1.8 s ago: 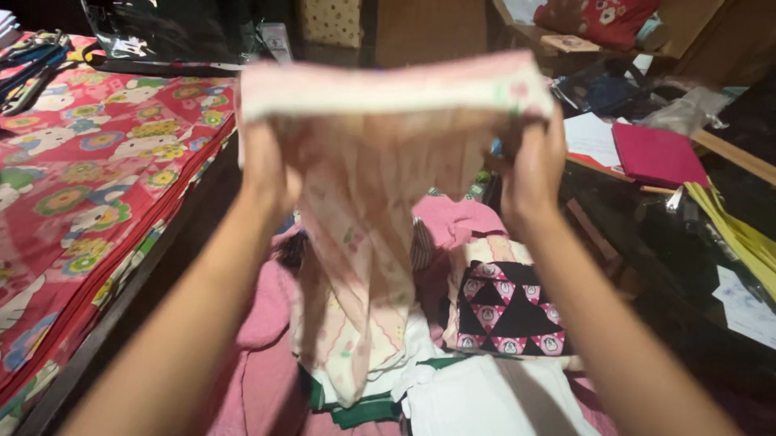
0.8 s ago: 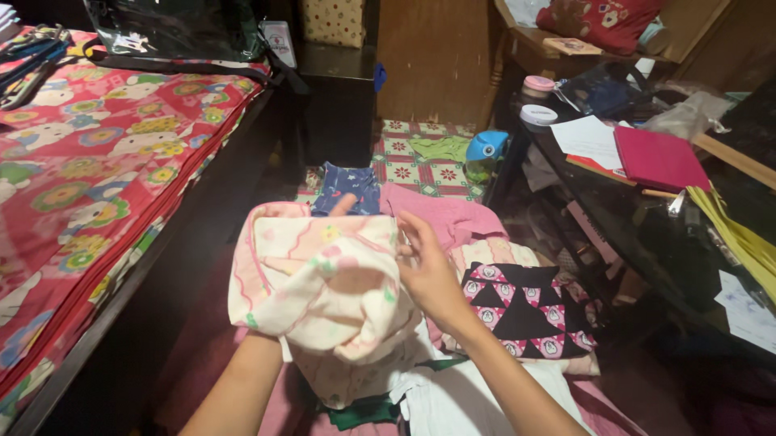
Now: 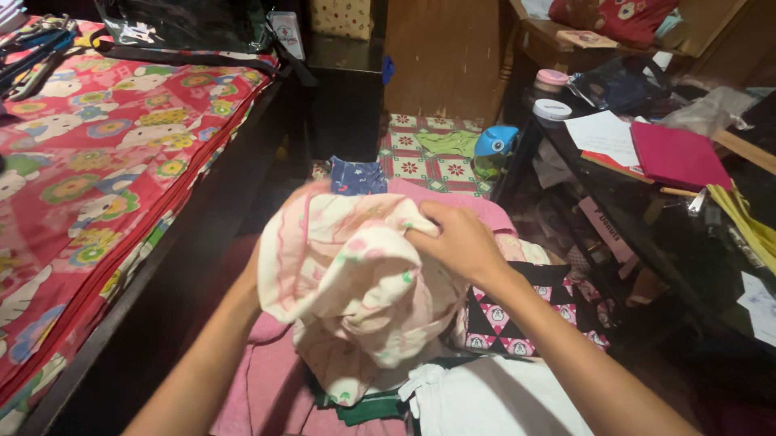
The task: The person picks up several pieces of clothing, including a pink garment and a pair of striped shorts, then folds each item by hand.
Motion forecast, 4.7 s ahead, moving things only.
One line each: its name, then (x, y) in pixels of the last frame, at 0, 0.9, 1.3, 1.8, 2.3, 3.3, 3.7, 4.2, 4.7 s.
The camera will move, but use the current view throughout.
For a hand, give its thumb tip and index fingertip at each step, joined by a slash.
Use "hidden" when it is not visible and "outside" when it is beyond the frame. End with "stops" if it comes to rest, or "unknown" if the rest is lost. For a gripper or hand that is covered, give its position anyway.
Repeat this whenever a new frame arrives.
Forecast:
pink and cream floral pajama top: (361, 285) (389, 302) (374, 265) (384, 221) (325, 246) (350, 251) (346, 239) (340, 259) (333, 259)
left hand: (313, 214)/(321, 187) (394, 253)/(393, 235) (354, 177)/(366, 176) (295, 150)/(315, 133) (298, 162)/(300, 147) (268, 179)/(272, 163) (287, 171)/(294, 162) (290, 171)/(299, 167) (325, 155)/(329, 158)
right hand: (411, 233)/(424, 228) (416, 235)/(439, 231) (398, 288)/(398, 254) (472, 172)/(472, 165) (386, 342)/(370, 328) (486, 191)/(495, 215) (442, 250)/(436, 230) (418, 341)/(418, 336) (345, 349)/(346, 334)

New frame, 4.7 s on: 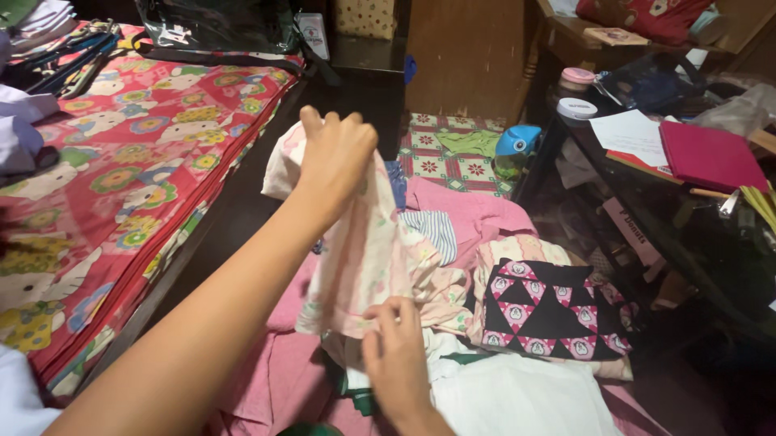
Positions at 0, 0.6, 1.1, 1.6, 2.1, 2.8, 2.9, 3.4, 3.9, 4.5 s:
pink and cream floral pajama top: (361, 248) (373, 249) (372, 254) (360, 240) (406, 159) (400, 228) (386, 259) (384, 242) (380, 197) (401, 305)
left hand: (356, 149)/(360, 152) (361, 148)/(369, 144) (349, 149)/(357, 147) (318, 161)/(322, 150) (284, 98)/(296, 81) (355, 206)/(348, 212) (366, 199)/(357, 208) (340, 172)/(336, 176) (346, 89)/(358, 79) (361, 207)/(370, 216)
right hand: (371, 335)/(372, 321) (357, 314)/(339, 327) (340, 324)/(334, 317) (418, 269)/(413, 267) (522, 95)/(517, 95) (547, 139)/(531, 139) (488, 212)/(463, 218) (471, 199)/(454, 204) (482, 174)/(476, 160) (461, 211)/(447, 214)

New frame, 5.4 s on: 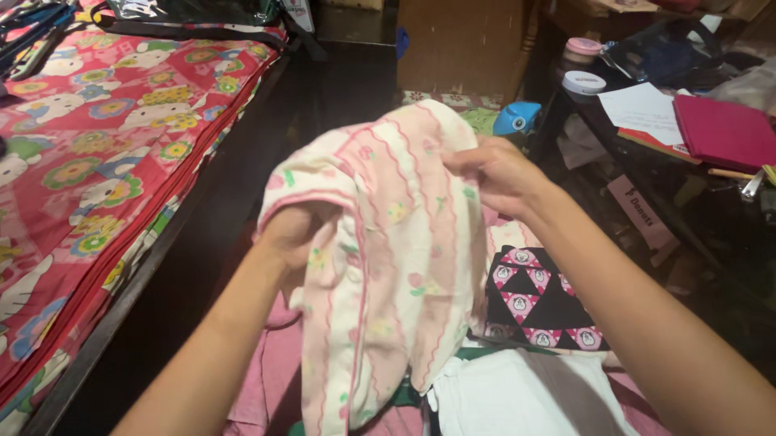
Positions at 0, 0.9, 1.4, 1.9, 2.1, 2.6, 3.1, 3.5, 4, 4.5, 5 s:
pink and cream floral pajama top: (382, 248) (390, 240) (339, 265) (396, 294) (449, 289) (566, 430) outside (536, 432) outside (582, 424) (523, 367)
left hand: (335, 188)/(354, 182) (313, 277)/(338, 298) (352, 275)/(369, 273) (373, 252)/(384, 242) (366, 265)/(377, 254) (497, 385)/(504, 368) (479, 411)/(496, 403) (450, 372)/(410, 346) (489, 392)/(527, 394) (462, 378)/(475, 383) (373, 306)/(379, 309)
right hand: (449, 161)/(439, 148) (365, 177)/(370, 184) (344, 201)/(328, 218) (433, 242)/(411, 241) (485, 245)/(463, 229) (553, 381)/(526, 341) outside/(539, 374) outside/(550, 371) (532, 423)/(530, 367) (550, 382)/(536, 357) (500, 306)/(486, 287)

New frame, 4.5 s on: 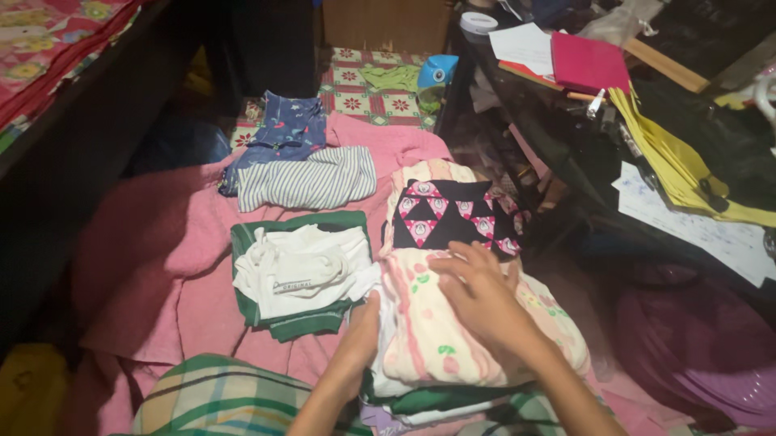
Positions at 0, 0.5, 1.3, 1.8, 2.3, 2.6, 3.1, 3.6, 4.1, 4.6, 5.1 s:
pink and cream floral pajama top: (473, 321) (283, 198) stops
navy blue printed pants: (285, 131) (285, 131) (278, 121) (275, 145) (261, 192) (269, 198) (289, 221) (305, 239) (288, 250) (293, 149) (303, 192)
left hand: (372, 294)/(390, 303) (298, 248)/(308, 253) (249, 192)/(241, 193) (232, 92)/(248, 94) (260, 114)/(260, 111) (265, 133)/(271, 139) (300, 164)/(300, 177) (284, 209)/(278, 205) (270, 191)/(282, 196) (206, 75)/(213, 86) (267, 146)/(269, 149)
right hand: (442, 284)/(433, 267) (402, 226)/(390, 212) (345, 183)/(338, 181) (309, 184)/(302, 149) (290, 132)/(282, 121) (303, 144)/(301, 150) (306, 154)/(306, 148) (349, 182)/(341, 183) (322, 247)/(316, 213) (338, 65)/(327, 63) (352, 118)/(334, 99)

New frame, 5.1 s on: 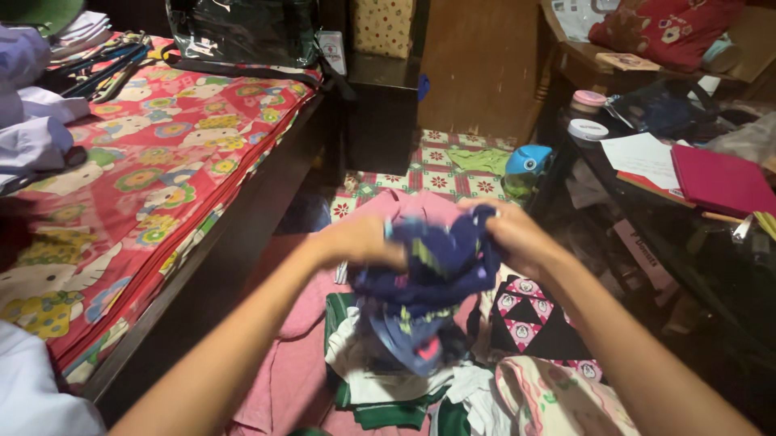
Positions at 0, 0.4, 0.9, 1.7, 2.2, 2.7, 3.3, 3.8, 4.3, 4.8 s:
navy blue printed pants: (422, 285) (419, 292) (408, 310) (407, 325) (410, 338) (415, 337) (413, 318) (417, 328) (411, 330) (403, 336)
left hand: (402, 245)/(399, 245) (374, 241)/(384, 240) (378, 286)/(363, 277) (368, 259)/(378, 264) (392, 317)/(379, 305) (409, 303)/(408, 290) (386, 280)/(394, 281) (368, 286)/(368, 285) (392, 312)/(399, 302) (365, 292)/(370, 284)
right hand: (472, 223)/(455, 204) (444, 300)/(438, 266) (443, 260)/(430, 264) (435, 301)/(423, 299) (450, 297)/(441, 293) (447, 296)/(444, 290) (436, 299)/(435, 290) (436, 310)/(421, 299) (450, 276)/(444, 284) (430, 318)/(429, 308)

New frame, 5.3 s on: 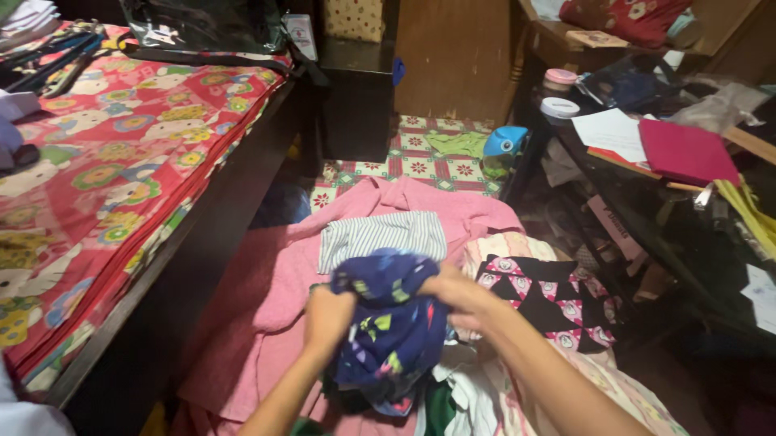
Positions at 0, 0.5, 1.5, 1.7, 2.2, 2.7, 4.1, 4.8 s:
navy blue printed pants: (388, 325) (400, 339) (415, 328) (391, 323) (389, 331) (377, 322) (394, 333) (377, 323)
left hand: (361, 296)/(354, 303) (401, 313)/(406, 298) (399, 287)/(424, 295) (392, 305)/(411, 306) (399, 301)/(407, 300) (390, 296)/(399, 298) (382, 296)/(405, 295) (327, 324)/(338, 331)
right hand: (414, 287)/(404, 279) (432, 307)/(426, 291) (426, 302)/(415, 291) (450, 261)/(447, 252) (416, 271)/(431, 287) (401, 312)/(392, 274) (411, 280)/(402, 282) (539, 229)/(534, 232)

